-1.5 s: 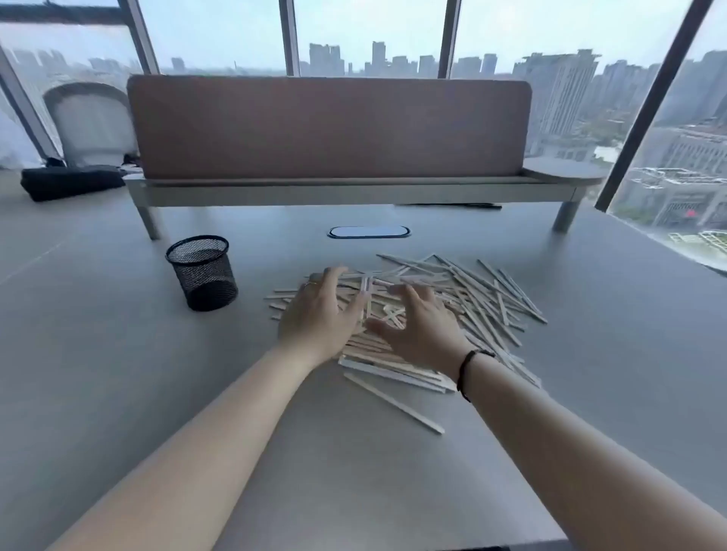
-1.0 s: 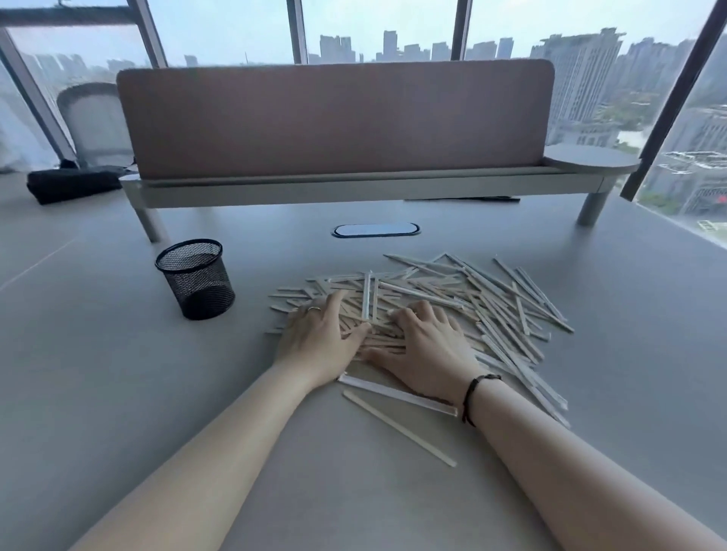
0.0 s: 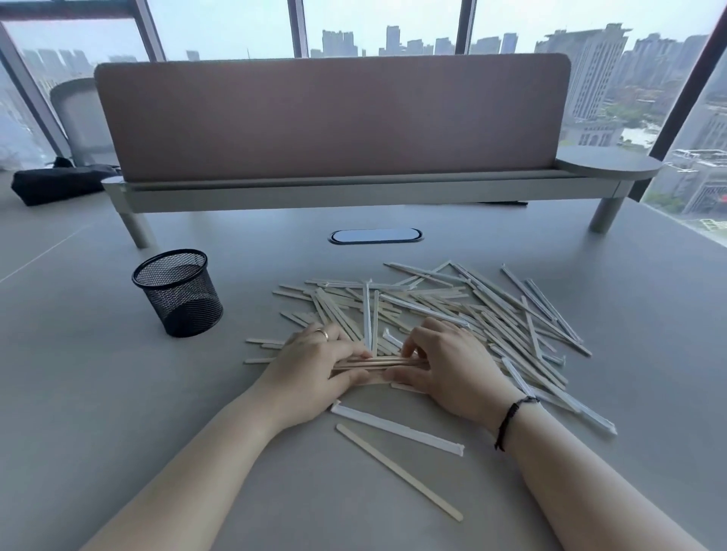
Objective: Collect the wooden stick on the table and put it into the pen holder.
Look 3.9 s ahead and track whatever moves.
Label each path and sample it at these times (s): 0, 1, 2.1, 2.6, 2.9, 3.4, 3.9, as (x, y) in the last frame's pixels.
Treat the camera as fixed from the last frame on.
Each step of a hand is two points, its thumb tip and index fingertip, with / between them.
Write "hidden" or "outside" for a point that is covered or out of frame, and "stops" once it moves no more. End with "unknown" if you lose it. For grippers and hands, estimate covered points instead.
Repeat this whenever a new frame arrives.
bunch of wooden sticks: (366, 364) (292, 269) (265, 324) (278, 331) (281, 331) (282, 326) (286, 322)
bunch of wooden sticks: (511, 335) hidden (484, 343) (447, 321) (413, 299) (394, 285) (405, 303)
left hand: (371, 372)/(374, 350) (317, 276)/(299, 320) (283, 276)/(263, 329) (298, 290)/(281, 340) (300, 290)/(284, 342) (304, 288)/(285, 343) (308, 290)/(288, 345)
right hand: (383, 375)/(405, 359) (433, 297)/(437, 287) (428, 327)/(447, 329) (413, 305)/(436, 314) (386, 291)/(416, 308) (368, 273)/(413, 306) (361, 279)/(383, 306)

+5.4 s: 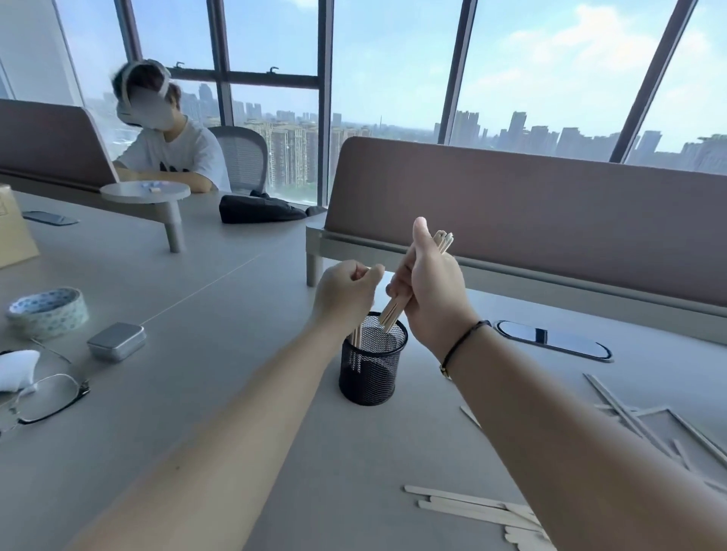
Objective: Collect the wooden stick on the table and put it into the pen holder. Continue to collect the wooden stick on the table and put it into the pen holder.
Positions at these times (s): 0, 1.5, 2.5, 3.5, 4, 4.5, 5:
bunch of wooden sticks: (359, 327) (377, 342) stops
bunch of wooden sticks: (413, 282) (392, 338) stops
bunch of wooden and wrapped sticks: hidden hidden hidden hidden outside outside (696, 477)
bunch of wooden and wrapped sticks: hidden hidden hidden hidden (548, 504) (543, 496) (558, 490)
loose pile of wooden sticks: (613, 477) (654, 535) (669, 521) (674, 541) outside outside outside
left hand: (376, 267)/(368, 293) outside/(581, 482) outside/(591, 480) outside/(597, 486) outside/(580, 496) (594, 542)/(568, 481) (610, 542)/(547, 414)
right hand: (416, 224)/(417, 273) outside outside outside/(610, 478) outside/(618, 490) (619, 520)/(664, 534) (699, 479)/outside

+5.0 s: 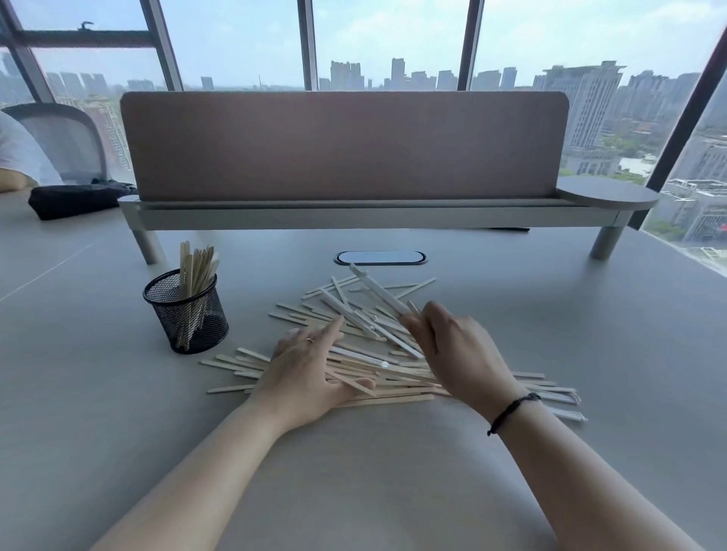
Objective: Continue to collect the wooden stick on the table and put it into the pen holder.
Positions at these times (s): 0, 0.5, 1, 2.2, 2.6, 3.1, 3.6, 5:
bunch of wooden and wrapped sticks: (411, 318) (447, 296) (468, 296) (438, 316) (418, 332) (420, 373) (324, 367) (166, 293)
bunch of wooden and wrapped sticks: (346, 364) (353, 366) (360, 339) (256, 307) (308, 325) (331, 367) (265, 345) (163, 274)
left hand: (375, 384)/(342, 311) (383, 378)/(358, 369) (372, 343)/(351, 346) (311, 280)/(280, 331) (355, 311)/(332, 351) (373, 327)/(334, 375) (280, 285)/(266, 343) (151, 194)/(158, 226)
right hand: (407, 318)/(437, 338) (416, 287)/(450, 331) (438, 277)/(468, 333) (402, 311)/(442, 361) (379, 330)/(418, 373) (385, 327)/(421, 367) (270, 321)/(312, 369) (239, 247)/(234, 261)

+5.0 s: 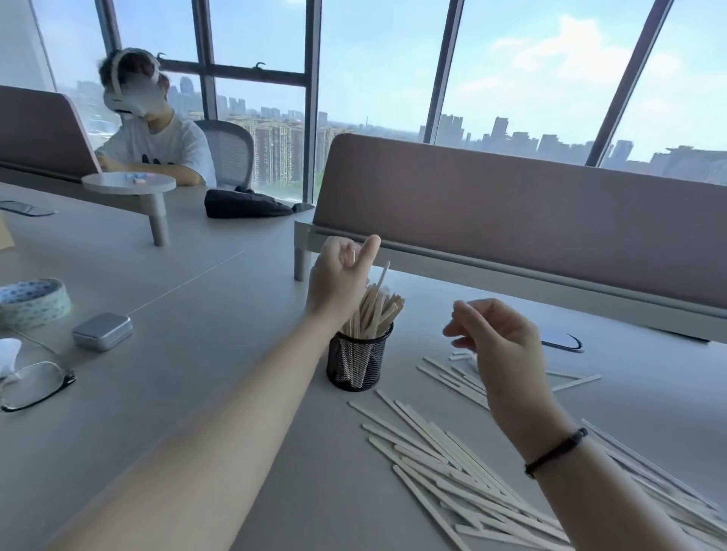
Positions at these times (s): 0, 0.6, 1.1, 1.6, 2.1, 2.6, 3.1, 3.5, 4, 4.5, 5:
bunch of wooden and wrapped sticks: (350, 307) (360, 321) (368, 332) stops
loose pile of wooden sticks: (500, 449) (500, 449) (529, 480) (523, 470) (515, 453) (502, 442) (550, 457) (568, 471) (571, 480) (583, 494) (608, 504)
left hand: (375, 234)/(360, 261) (399, 309)/(391, 281) (475, 454)/(459, 383) (496, 541)/(475, 413) (536, 488)/(489, 396) (525, 485)/(491, 408) (531, 492)/(490, 427) (528, 495)/(498, 410) (538, 517)/(496, 440) (541, 523)/(493, 446) (533, 502)/(482, 461)
right hand: (456, 307)/(454, 323) (496, 506)/(491, 457) outside/(529, 479) outside/(529, 466) (532, 434)/(535, 398) (460, 361)/(477, 374) (508, 425)/(496, 415) (674, 479)/(657, 420) (622, 526)/(607, 450) outside/(559, 441) (554, 530)/(577, 493)

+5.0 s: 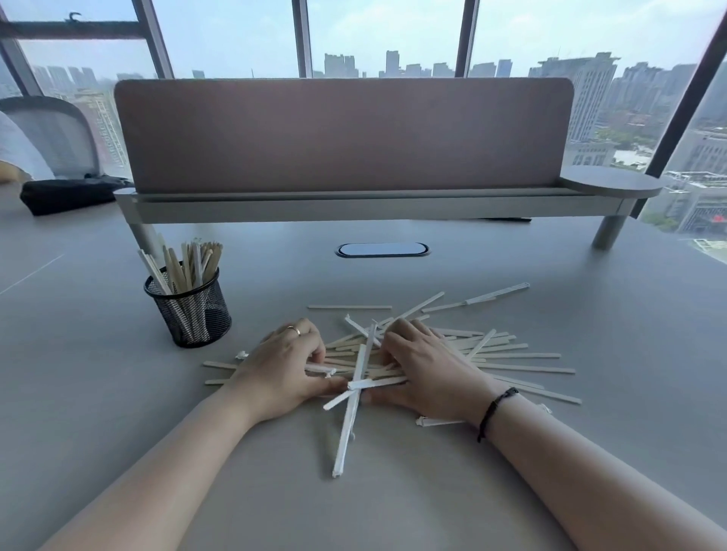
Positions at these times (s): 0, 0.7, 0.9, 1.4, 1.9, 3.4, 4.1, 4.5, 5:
bunch of wooden sticks: (304, 366) (300, 363) (306, 360) (292, 339) (303, 299) (236, 353) (231, 352) (218, 346) (238, 354)
bunch of wooden and wrapped sticks: hidden (410, 366) (406, 362) (408, 343) (413, 324) (350, 385) (342, 382) (340, 364) (384, 328)
loose pile of wooden sticks: (398, 364) (428, 375) (433, 375) stops
left hand: (349, 383)/(316, 366) (356, 384)/(327, 351) (321, 361)/(319, 360) (336, 343)/(298, 342) (316, 297)/(280, 330) (273, 300)/(253, 342) (268, 299)/(245, 345) (247, 291)/(229, 335) (273, 300)/(245, 346)
right hand: (361, 397)/(389, 365) (372, 378)/(394, 361) (374, 364)/(398, 355) (379, 341)/(392, 325) (383, 315)/(419, 342) (328, 404)/(348, 396) (321, 400)/(342, 393) (319, 368)/(331, 370) (332, 304)/(370, 341)

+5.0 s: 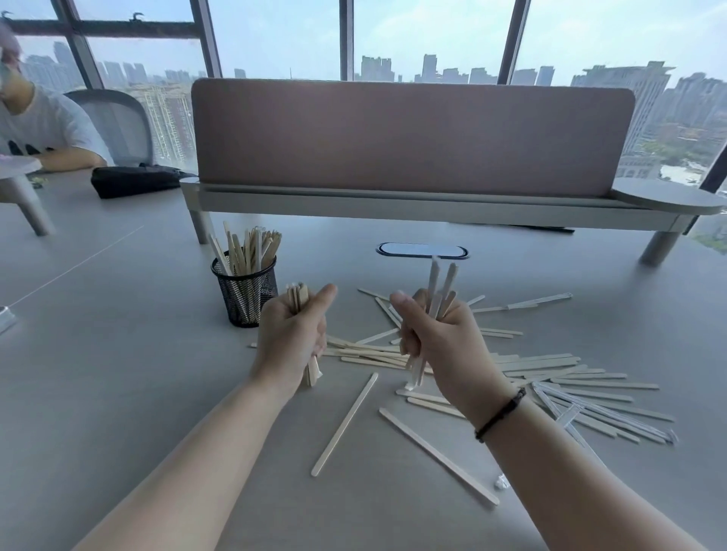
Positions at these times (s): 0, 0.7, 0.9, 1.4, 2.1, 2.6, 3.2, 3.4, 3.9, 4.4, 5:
bunch of wooden sticks: (304, 333) (286, 329) (282, 327) (212, 300) (174, 290) (226, 232) (250, 278) (248, 275) (244, 268) stops
bunch of wooden and wrapped sticks: (429, 324) (417, 347) (397, 324) (255, 220) (250, 268) stops
loose pile of wooden sticks: (505, 369) (505, 369) (505, 369) (505, 369) (505, 369) (505, 369) (505, 369) (505, 369) (474, 364) (459, 358) (431, 351)
left hand: (332, 288)/(307, 327) (317, 285)/(288, 326) (316, 283)/(293, 328) (233, 252)/(210, 294) (131, 226)/(158, 279) (219, 184)/(218, 205) (261, 217)/(273, 211) (304, 218)/(300, 198) (390, 412)/(382, 324) (417, 371)/(396, 323) (422, 387)/(399, 327)
right hand: (392, 294)/(424, 332) (381, 293)/(423, 326) (359, 266)/(393, 293) (235, 131)/(254, 184) (299, 244)/(305, 258) (355, 321)/(366, 341) (387, 317)/(398, 339) (409, 335)/(419, 346) (495, 358)/(514, 310) (461, 393)/(451, 306) (430, 366)/(440, 318)

